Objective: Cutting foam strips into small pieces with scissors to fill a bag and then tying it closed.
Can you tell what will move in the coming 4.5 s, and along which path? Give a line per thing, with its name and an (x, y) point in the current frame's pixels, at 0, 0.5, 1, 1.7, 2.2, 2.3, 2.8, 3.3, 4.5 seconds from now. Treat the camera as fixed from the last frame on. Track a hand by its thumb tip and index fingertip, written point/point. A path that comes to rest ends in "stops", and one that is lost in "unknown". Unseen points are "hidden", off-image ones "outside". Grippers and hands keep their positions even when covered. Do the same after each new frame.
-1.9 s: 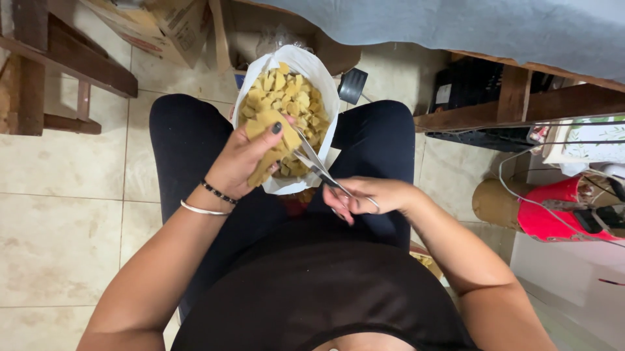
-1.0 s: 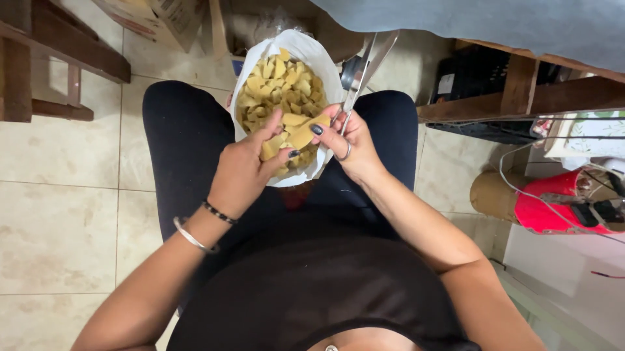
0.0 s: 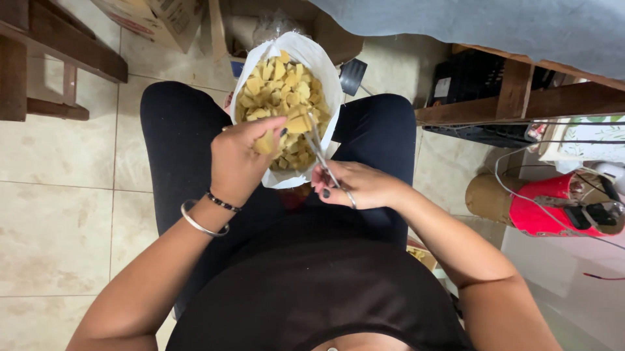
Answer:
metal scissors: (321, 159) (311, 146) (311, 146) (308, 151) (323, 131) (334, 132) (337, 94) (304, 151) (341, 163)
yellow foam strips: (280, 133) (255, 137) (266, 135) (270, 131) (268, 112) (284, 121) (304, 132) (282, 141) (279, 122)
left hand: (277, 131)/(284, 120) (268, 132)/(271, 120) (281, 134)/(284, 123) (287, 129)/(287, 120) (284, 110)/(283, 78) (301, 131)/(297, 85) (300, 145)/(297, 133) (291, 130)/(285, 128) (287, 136)/(277, 114)
right hand: (316, 194)/(316, 183) (310, 178)/(317, 181) (307, 178)/(311, 180) (307, 181)/(308, 184) (320, 165)/(318, 161) (315, 156)/(314, 140) (311, 138)/(312, 130) (298, 193)/(305, 173) (337, 211)/(344, 186)

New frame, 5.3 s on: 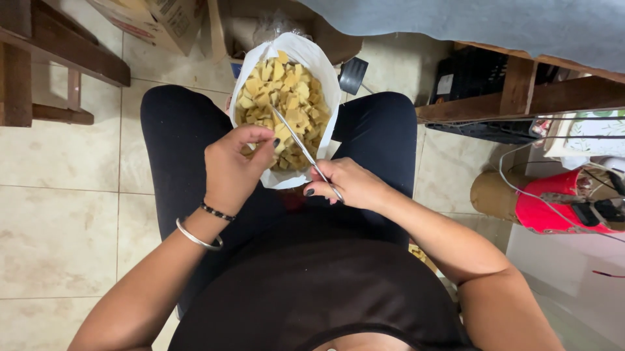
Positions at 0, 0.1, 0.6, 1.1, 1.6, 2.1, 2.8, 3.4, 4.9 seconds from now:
metal scissors: (305, 152) (305, 152) (301, 158) (326, 127) (338, 95) (333, 95) (303, 149) (308, 158) (304, 154)
yellow foam strips: (264, 144) (267, 143) (276, 140) hidden hidden hidden hidden hidden hidden
yellow foam strips: hidden hidden hidden hidden (299, 133) (292, 144) (275, 122) (267, 124) (265, 137)
left hand: (274, 141)/(272, 134) (268, 142)/(270, 134) (280, 142)/(282, 133) (286, 99)/(286, 87) (310, 143)/(308, 103) (287, 150)/(286, 148) (287, 135)/(278, 131) (284, 133)/(286, 130) (274, 143)/(274, 125)
right hand: (305, 190)/(318, 188) (306, 190)/(318, 189) (303, 197)/(311, 190) (322, 161)/(320, 155) (310, 131)/(309, 120) (308, 135)/(305, 122) (294, 192)/(308, 182) (314, 202)/(317, 198) (304, 189)/(313, 187)

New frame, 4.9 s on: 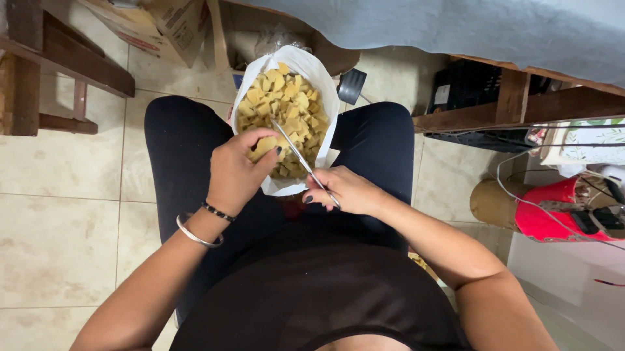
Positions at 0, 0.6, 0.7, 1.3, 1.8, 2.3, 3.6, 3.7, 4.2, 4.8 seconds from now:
metal scissors: (304, 163) (304, 164) (301, 163) (341, 138) (335, 110) (319, 164) (345, 177) (342, 174) (310, 164) (314, 163)
yellow foam strips: hidden hidden hidden hidden (298, 153) (277, 127) (266, 133) (275, 141) (278, 146) (270, 139)
left hand: (275, 152)/(274, 134) (287, 148)/(273, 133) (282, 144)/(267, 129) (302, 117)/(299, 84) (290, 165)/(287, 145) (278, 143)/(277, 134) (274, 139)/(265, 114) (283, 156)/(271, 114) (288, 156)/(266, 97) (265, 147)/(263, 130)
right hand: (304, 197)/(312, 195) (306, 203)/(313, 197) (304, 201)/(314, 198) (334, 167)/(329, 163) (313, 151)/(313, 141) (313, 204)/(315, 180) (357, 230)/(360, 207) (342, 226)/(347, 196) (308, 203)/(324, 190) (313, 198)/(318, 196)

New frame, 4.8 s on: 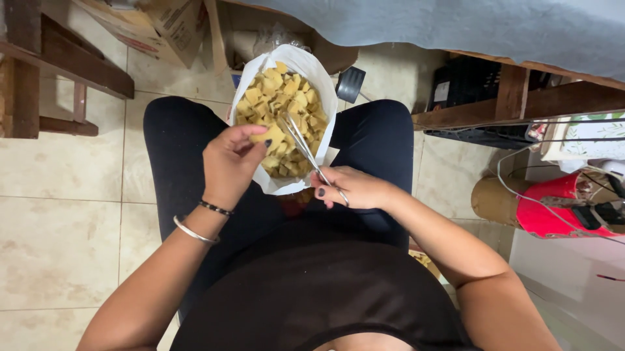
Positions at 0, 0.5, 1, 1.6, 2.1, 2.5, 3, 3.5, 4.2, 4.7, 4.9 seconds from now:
metal scissors: (311, 160) (300, 160) (300, 162) (301, 168) (306, 165) (380, 151) outside outside hidden hidden hidden
yellow foam strips: (268, 137) (275, 142) (276, 142) (282, 147) hidden hidden hidden hidden hidden hidden hidden
left hand: (262, 145)/(261, 128) (282, 150)/(266, 128) (274, 147)/(271, 137) (282, 153)/(282, 141) (272, 148)/(271, 142) (298, 139)/(299, 107) (297, 142)/(296, 99) (279, 173)/(288, 156) (292, 162)/(300, 145) (283, 138)/(290, 108) (283, 147)/(295, 126)
right hand: (311, 195)/(317, 193) (301, 197)/(308, 191) (303, 193)/(308, 196) (303, 200)/(309, 195) (311, 198)/(324, 198) (370, 199)/(382, 180) outside outside (326, 125)/(342, 84) (339, 118)/(335, 116) (338, 121)/(334, 110)

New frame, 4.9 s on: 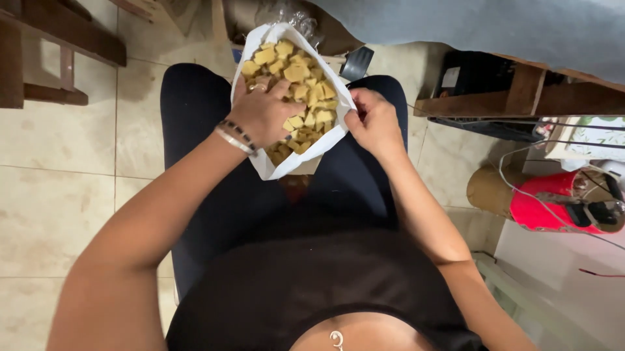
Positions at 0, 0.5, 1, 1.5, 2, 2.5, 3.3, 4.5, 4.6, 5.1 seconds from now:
white fabric bag: (291, 101) (292, 102) (297, 122) (292, 124) (289, 127) (286, 114) (295, 131) (273, 123) (272, 119) (273, 110)
left hand: (288, 134)/(301, 111) (253, 112)/(222, 118) (300, 137)/(288, 148) (304, 134)/(292, 144) (296, 129)/(286, 146) (284, 110)/(284, 134) (288, 111)/(285, 129) (277, 115)/(290, 126) (277, 113)/(290, 125) (276, 107)/(283, 120)
right hand: (349, 110)/(345, 97) (341, 89)/(345, 80) (333, 117)/(332, 113) (310, 130)/(305, 128) (307, 144)/(315, 101) (318, 151)/(324, 118) (361, 182)/(360, 168) (311, 169)/(321, 138) (310, 169)/(321, 136) (314, 132)/(320, 131)

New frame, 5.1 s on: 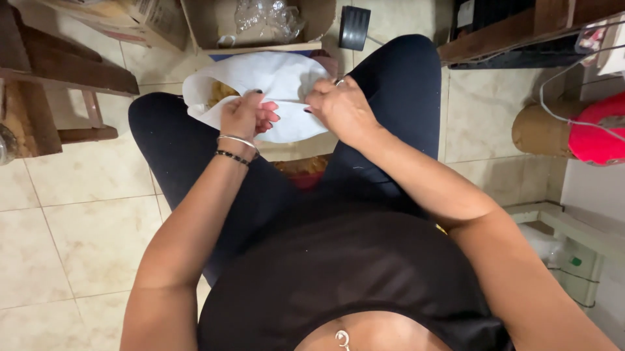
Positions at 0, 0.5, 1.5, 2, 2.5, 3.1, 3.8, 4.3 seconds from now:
white fabric bag: (262, 98) (270, 97) (275, 94) (272, 95) (273, 96) (275, 106) (285, 102) (276, 103)
left hand: (263, 93)/(275, 105) (302, 97)/(303, 97) (305, 110)/(293, 105) (304, 109)/(290, 100) (317, 112)/(311, 106) (312, 112)/(313, 114) (308, 106)/(312, 106) (307, 106)/(312, 105)
right hand: (309, 110)/(315, 107) (317, 113)/(323, 106) (328, 114)/(330, 95) (329, 108)/(331, 104) (326, 107)/(333, 107) (337, 114)/(341, 113) unknown

